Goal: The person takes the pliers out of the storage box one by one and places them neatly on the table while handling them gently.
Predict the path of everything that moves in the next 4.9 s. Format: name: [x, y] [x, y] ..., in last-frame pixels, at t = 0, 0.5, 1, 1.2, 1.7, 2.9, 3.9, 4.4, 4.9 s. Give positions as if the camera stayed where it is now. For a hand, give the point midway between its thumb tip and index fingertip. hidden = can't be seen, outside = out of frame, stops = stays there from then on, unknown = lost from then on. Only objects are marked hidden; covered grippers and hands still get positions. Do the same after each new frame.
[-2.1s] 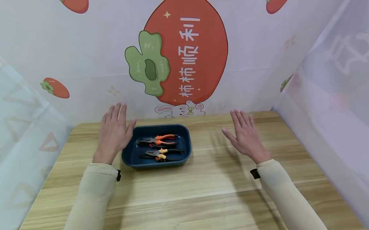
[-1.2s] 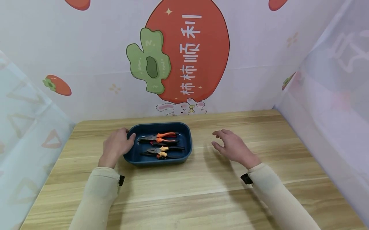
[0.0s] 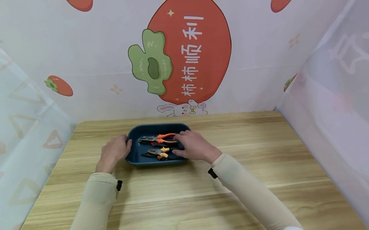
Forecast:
yellow and black combination pliers: [163, 153] [163, 153] [163, 153] [163, 152] [163, 153] [189, 125] [206, 132] [204, 133] [203, 133]
right hand: [171, 147] [165, 151] [164, 154] [163, 155] [163, 155] [188, 132] [205, 138] [203, 139] [201, 139]

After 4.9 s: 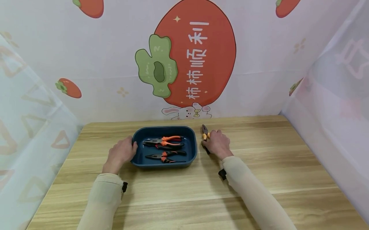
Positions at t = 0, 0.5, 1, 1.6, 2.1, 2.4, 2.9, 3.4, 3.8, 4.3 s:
right hand: [205, 141] [204, 142] [204, 141] [203, 139] [203, 139] [203, 137] [194, 134] [177, 138] [170, 142] [166, 144]

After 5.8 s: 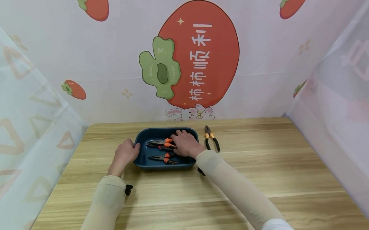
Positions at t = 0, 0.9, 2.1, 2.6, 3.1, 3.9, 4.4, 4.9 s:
orange-handled needle-nose pliers: [167, 142] [167, 142] [171, 138] [180, 135] [194, 134] [209, 135] [215, 134] [222, 134]
right hand: [169, 144] [168, 145] [172, 142] [182, 141] [196, 141] [210, 142] [217, 141] [223, 142]

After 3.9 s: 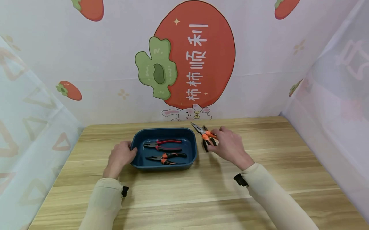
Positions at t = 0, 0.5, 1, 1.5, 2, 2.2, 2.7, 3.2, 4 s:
orange-handled needle-nose pliers: [206, 135] [212, 134] [219, 134] [223, 134] stops
right hand: [207, 142] [214, 141] [221, 141] stops

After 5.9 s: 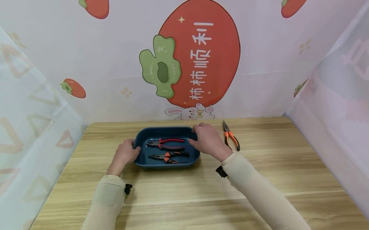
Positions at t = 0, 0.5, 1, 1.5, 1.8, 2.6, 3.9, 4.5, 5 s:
right hand: [188, 138] [177, 137] [170, 136] [165, 139] [164, 142] [163, 143] [160, 146] stops

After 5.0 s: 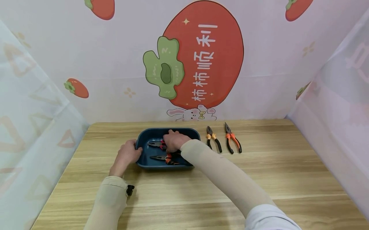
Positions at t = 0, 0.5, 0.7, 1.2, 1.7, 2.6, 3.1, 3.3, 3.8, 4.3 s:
right hand: [162, 148] [163, 148] [163, 148] [163, 148] [163, 148] [165, 149] [167, 153] stops

